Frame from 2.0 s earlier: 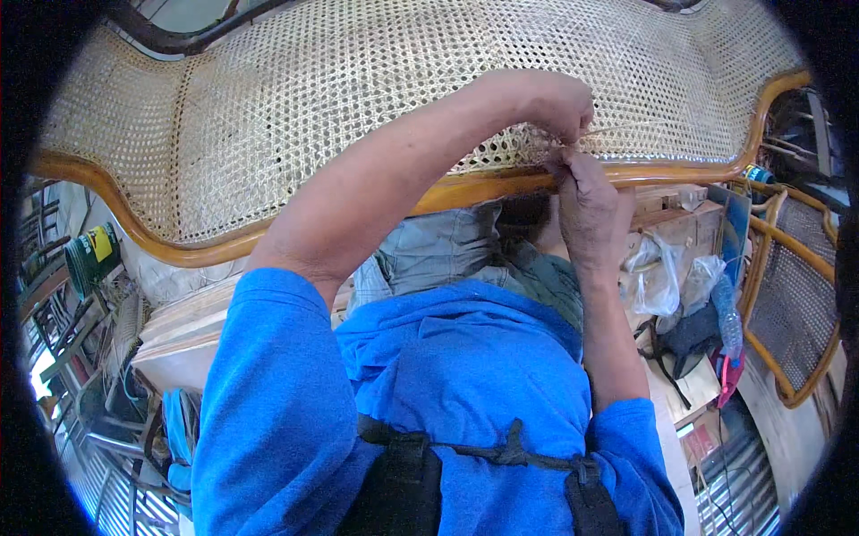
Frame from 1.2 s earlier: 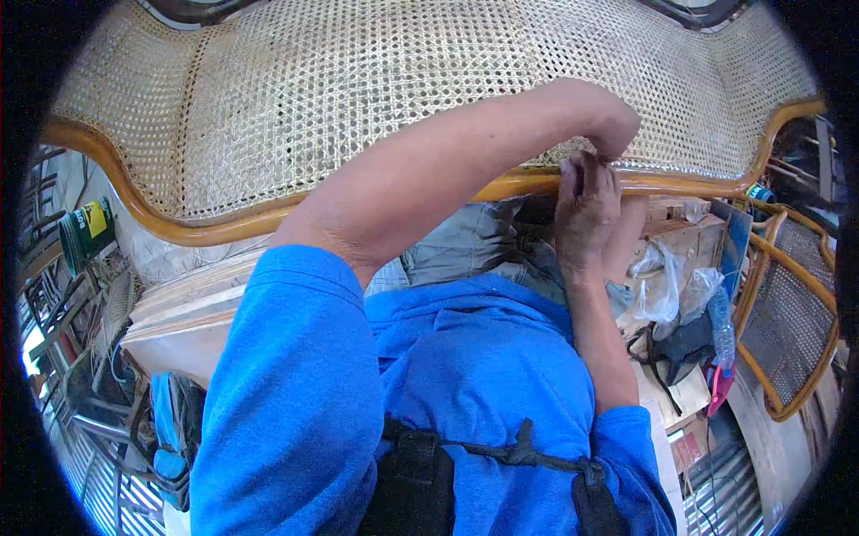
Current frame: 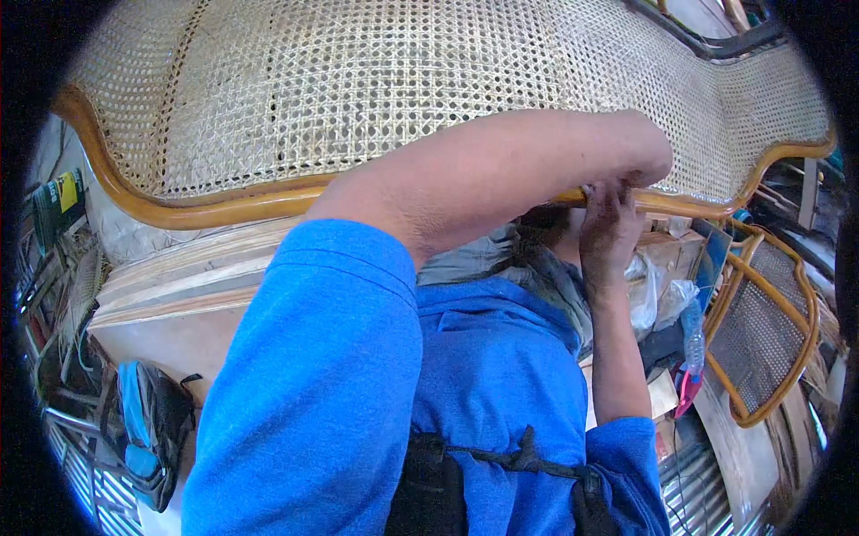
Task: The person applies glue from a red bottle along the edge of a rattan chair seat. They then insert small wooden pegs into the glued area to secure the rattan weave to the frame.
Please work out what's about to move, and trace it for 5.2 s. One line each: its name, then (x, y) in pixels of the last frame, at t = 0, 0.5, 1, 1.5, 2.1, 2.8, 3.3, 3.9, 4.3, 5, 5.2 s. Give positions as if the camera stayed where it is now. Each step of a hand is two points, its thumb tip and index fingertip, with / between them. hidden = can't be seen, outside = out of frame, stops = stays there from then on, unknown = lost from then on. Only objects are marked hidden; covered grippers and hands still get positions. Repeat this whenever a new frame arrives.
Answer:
hammer with black wrapped handle: hidden hidden (576, 348) (596, 352) (633, 297) (637, 293) (641, 292) (629, 292) (597, 333) stops
bunch of small wooden pegs: hidden hidden hidden hidden hidden hidden hidden hidden (603, 182) (580, 221) (588, 225)
left hand: (620, 177)/(625, 174) (609, 162)/(608, 154) (601, 166)/(594, 155) (600, 168)/(593, 151) (607, 174)/(603, 158) (604, 168)/(597, 153) (603, 165)/(596, 151) (632, 152)/(614, 136) (619, 114)/(638, 175) (568, 133)/(628, 198) (580, 142)/(634, 203)
right hand: (594, 191)/(593, 181) (614, 191)/(618, 177) (587, 325)/(586, 325) (587, 336)/(586, 322) (582, 275)/(580, 268) (587, 271)/(582, 266) (592, 270)/(582, 268) (573, 275)/(574, 262) (597, 263)/(600, 253) (609, 248)/(619, 239) (596, 242)/(609, 230)

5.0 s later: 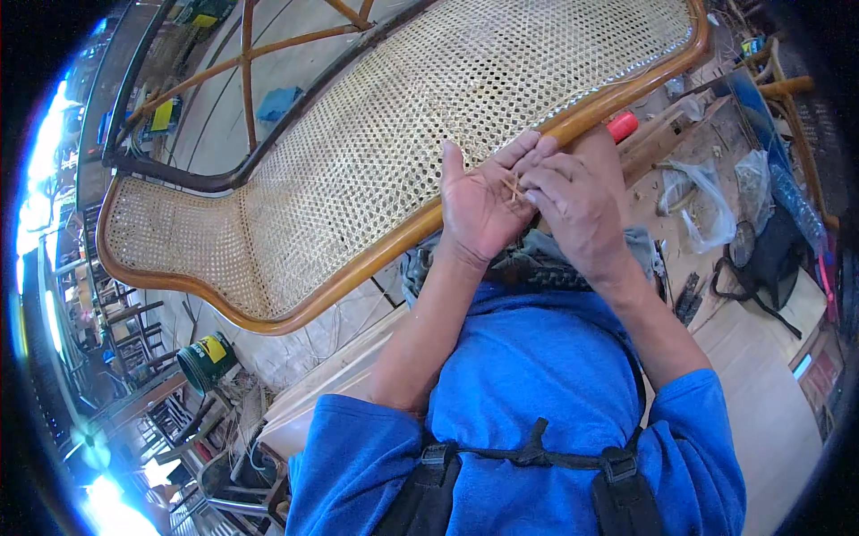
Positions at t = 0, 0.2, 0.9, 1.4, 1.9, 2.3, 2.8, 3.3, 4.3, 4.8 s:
small wooden peg: hidden hidden (563, 188) (574, 194) (575, 188) (573, 224) (573, 167) (549, 161) hidden hidden
left hand: (442, 144)/(539, 136) (447, 143)/(543, 136) (551, 180)/(562, 190) (562, 196)/(569, 199) (563, 197)/(567, 199) (563, 224)/(566, 223) (522, 128)/(514, 124) (532, 143)/(526, 135) (526, 127)/(521, 126) (544, 123)/(531, 121)
right hand: (537, 192)/(532, 178) (531, 196)/(527, 179) (573, 179)/(564, 182) (593, 179)/(590, 178) (594, 174)/(588, 176) (581, 208)/(578, 220) (583, 162)/(581, 161) (553, 165)/(552, 155) (522, 139)/(513, 126) (510, 148)/(506, 135)

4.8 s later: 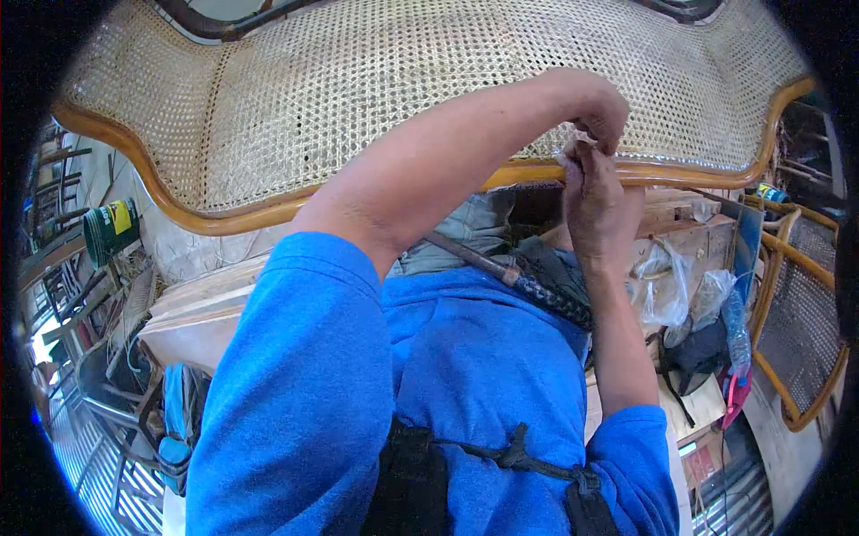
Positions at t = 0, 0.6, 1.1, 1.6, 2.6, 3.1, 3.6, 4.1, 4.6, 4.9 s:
small knife with dark wrapped handle: (626, 349) (626, 349) (626, 349) (626, 349) (612, 323) (613, 337) (598, 331) (582, 346) (609, 341) (576, 346)
small wooden peg: hidden hidden (645, 310) (634, 309) (613, 308) (615, 317) (611, 284) (589, 317) (585, 314) (579, 321)
left hand: (598, 152)/(585, 141) (601, 138)/(590, 129) (644, 310)/(634, 325) (626, 306)/(621, 313) (614, 312)/(608, 316) (608, 325)/(593, 332) (609, 293)/(591, 310) (573, 331)/(575, 345) (572, 325)/(560, 324) (558, 334)/(560, 333)
right hand: (571, 160)/(577, 147) (573, 157)/(578, 145) (647, 309)/(653, 305) (641, 353)/(641, 348) (605, 338)/(625, 297) (615, 338)/(620, 306) (593, 347)/(605, 305) (569, 368)/(599, 305) (597, 353)/(611, 309) (561, 366)/(591, 313)

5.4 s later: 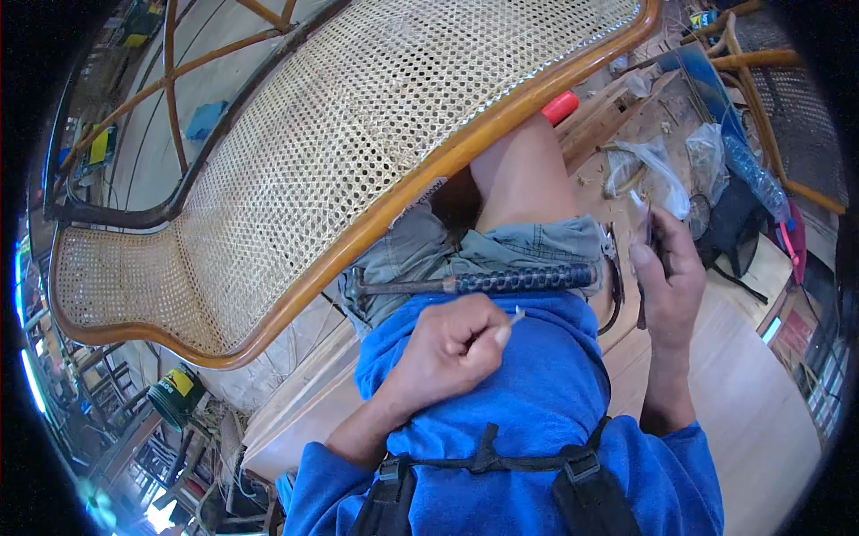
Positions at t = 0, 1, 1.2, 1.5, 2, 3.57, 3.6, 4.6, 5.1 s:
small knife with dark wrapped handle: (646, 261) (591, 278) (587, 273) (593, 280) (550, 278) (549, 302) (542, 300) (577, 251) (530, 311)
small wooden peg: (515, 319) (542, 262) (547, 249) (526, 237) (521, 252) (521, 277) (522, 277) (519, 305) (514, 291)
left hand: (501, 335)/(495, 340) (498, 283)/(496, 263) (548, 263)/(552, 238) (512, 223)/(521, 238) (512, 260)/(522, 256) (508, 291)/(503, 284) (506, 289)/(501, 281) (503, 313)/(499, 313) (499, 306)/(501, 304)
right hand: (622, 253)/(630, 213) (559, 252)/(558, 259) (564, 239)/(559, 251) (583, 251)/(575, 214) (534, 308)/(541, 255) (550, 315)/(551, 263) (536, 325)/(539, 268) (559, 262)/(566, 218) (517, 338)/(516, 277)

